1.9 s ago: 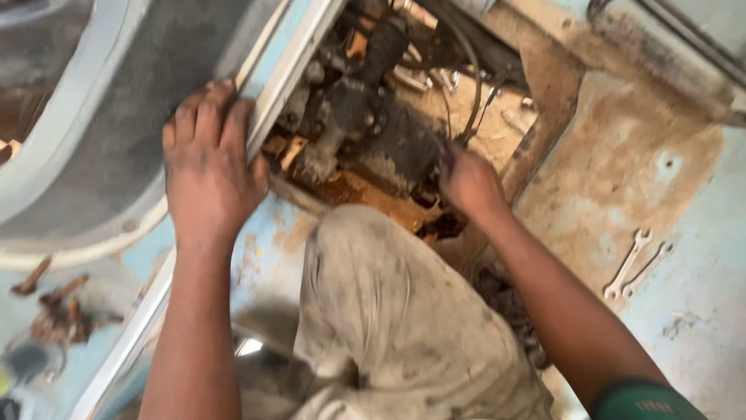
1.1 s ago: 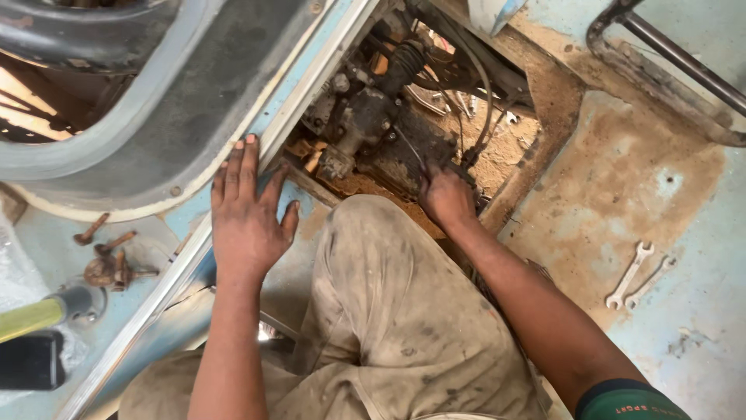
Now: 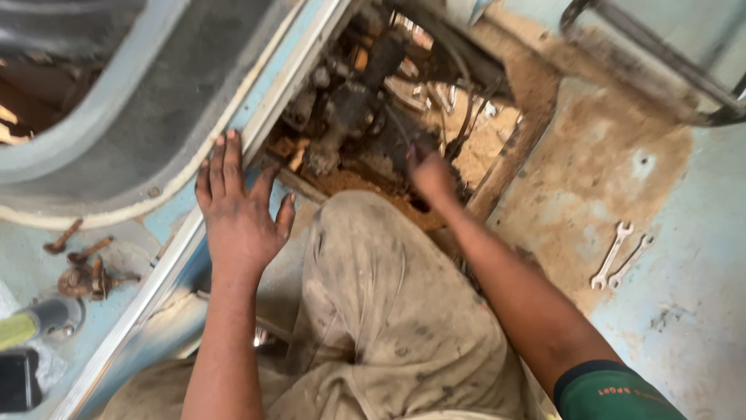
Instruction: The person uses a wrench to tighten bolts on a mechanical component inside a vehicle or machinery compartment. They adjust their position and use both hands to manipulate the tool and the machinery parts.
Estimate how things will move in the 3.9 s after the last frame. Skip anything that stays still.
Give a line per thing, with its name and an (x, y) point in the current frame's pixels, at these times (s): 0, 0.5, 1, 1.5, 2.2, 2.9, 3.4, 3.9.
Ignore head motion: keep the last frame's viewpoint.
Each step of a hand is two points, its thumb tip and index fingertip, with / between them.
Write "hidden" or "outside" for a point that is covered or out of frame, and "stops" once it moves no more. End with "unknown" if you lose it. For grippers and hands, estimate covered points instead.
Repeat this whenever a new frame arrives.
purple-handled screwdriver: (408, 146) (410, 109) hidden hidden hidden hidden hidden hidden
left hand: (291, 197)/(275, 167) (293, 202)/(277, 169) (299, 209)/(279, 169) (291, 201)/(274, 155) (288, 200)/(262, 148) (291, 209)/(269, 154) (295, 213)/(273, 160) (294, 213)/(272, 160)
right hand: (412, 154)/(415, 144) (411, 114)/(414, 109) (427, 107)/(432, 104) (395, 127)/(395, 117) (358, 77)/(359, 69) (351, 102)/(349, 82) (365, 80)/(364, 69) (377, 69)/(387, 61)

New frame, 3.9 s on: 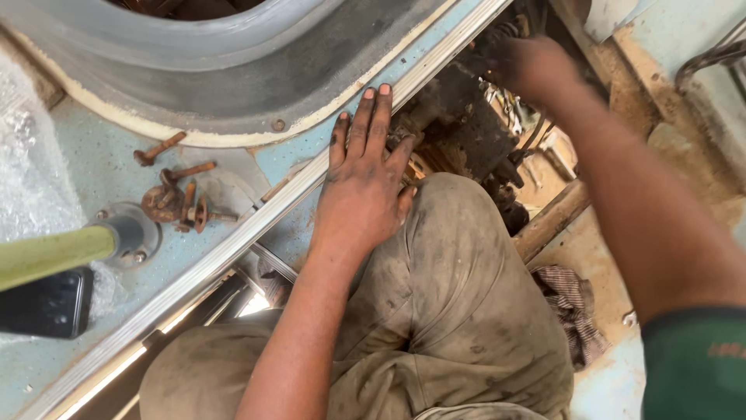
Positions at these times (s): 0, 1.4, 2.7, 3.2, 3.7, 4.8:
left hand: (414, 199)/(413, 139) (408, 187)/(408, 141) (385, 144)/(390, 103) (396, 147)/(398, 103) (397, 150)/(393, 107) (378, 231)/(371, 211)
right hand: (492, 79)/(501, 76) (499, 65)/(513, 62) (461, 113)/(462, 91) (422, 134)/(428, 120) (480, 73)/(490, 74) (534, 211)/(550, 201)

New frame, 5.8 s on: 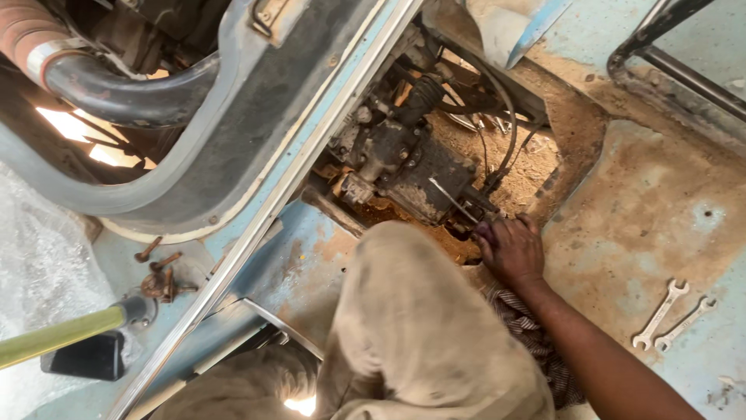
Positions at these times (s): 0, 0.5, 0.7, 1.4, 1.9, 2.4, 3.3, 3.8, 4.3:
purple-handled screwdriver: (467, 215) (553, 183) (598, 166) (409, 111) (323, 174) (326, 154) (384, 110) (415, 87) (417, 76)
left hand: (186, 393)/(180, 375) (189, 402)/(179, 378) (191, 400)/(178, 376) (349, 236)/(343, 214) (322, 171)/(330, 175) (331, 158)/(317, 148) (333, 145)/(331, 160) (418, 89)/(408, 82) (425, 69)/(416, 70)
right hand: (478, 239)/(490, 232) (545, 245)/(554, 234) (591, 198)/(599, 179) (407, 124)/(403, 112) (330, 201)/(325, 190) (390, 68)/(389, 68) (388, 63)/(387, 68) (423, 32)/(422, 38) (426, 38)/(427, 43)

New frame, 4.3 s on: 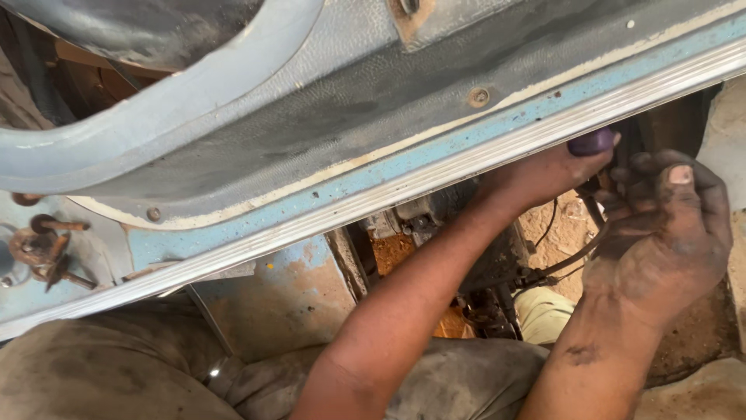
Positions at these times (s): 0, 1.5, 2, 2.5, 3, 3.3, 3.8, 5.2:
purple-handled screwdriver: (590, 142) (603, 145) (537, 166) (549, 158) (563, 149) hidden hidden hidden
left hand: (611, 151)/(594, 128) (604, 158)/(597, 140) (471, 260)/(476, 237) (513, 116)/(530, 104) (488, 132)/(517, 122) (515, 113)/(550, 113) (526, 110)/(540, 114) (496, 124)/(527, 110)
right hand: (677, 173)/(668, 170) (620, 145)/(631, 133) (490, 161)/(521, 132) (472, 131)/(492, 109) (533, 106)/(536, 89) (515, 108)/(504, 88) (539, 95)/(510, 72) (509, 135)/(516, 132)

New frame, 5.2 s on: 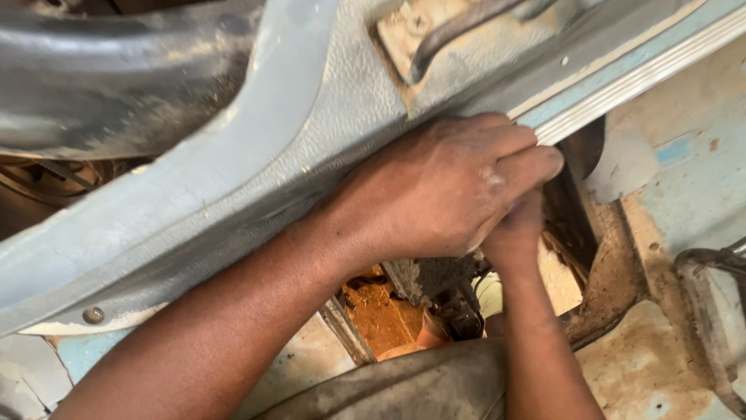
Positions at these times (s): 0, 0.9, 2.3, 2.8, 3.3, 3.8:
left hand: (517, 183)/(544, 168) (515, 169)/(536, 152) (501, 153)/(535, 123) (498, 155)/(530, 131) (501, 144)/(540, 124) (487, 146)/(530, 127)
right hand: (495, 167)/(493, 159) (510, 142)/(501, 133) (458, 177)/(500, 140) (494, 131)/(488, 116) (506, 119)/(493, 111) (454, 174)/(460, 154)

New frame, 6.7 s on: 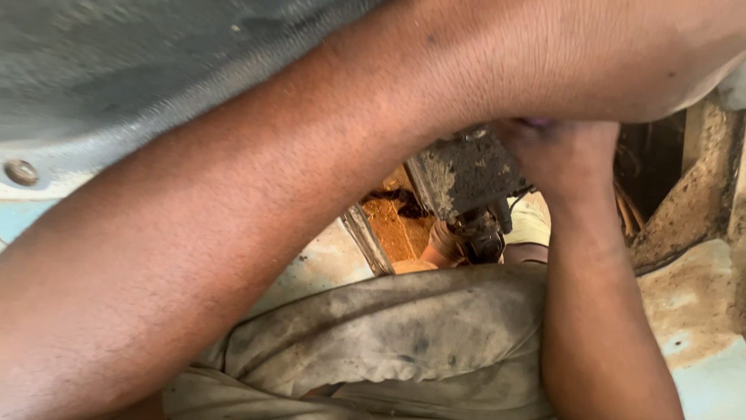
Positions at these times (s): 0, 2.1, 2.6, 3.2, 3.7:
purple-handled screwdriver: (539, 121) hidden hidden (559, 121) (487, 141)
right hand: (492, 107)/(518, 86) (475, 113)/(508, 66) (522, 80)/(547, 49) (479, 107)/(508, 73) (467, 121)/(485, 86)

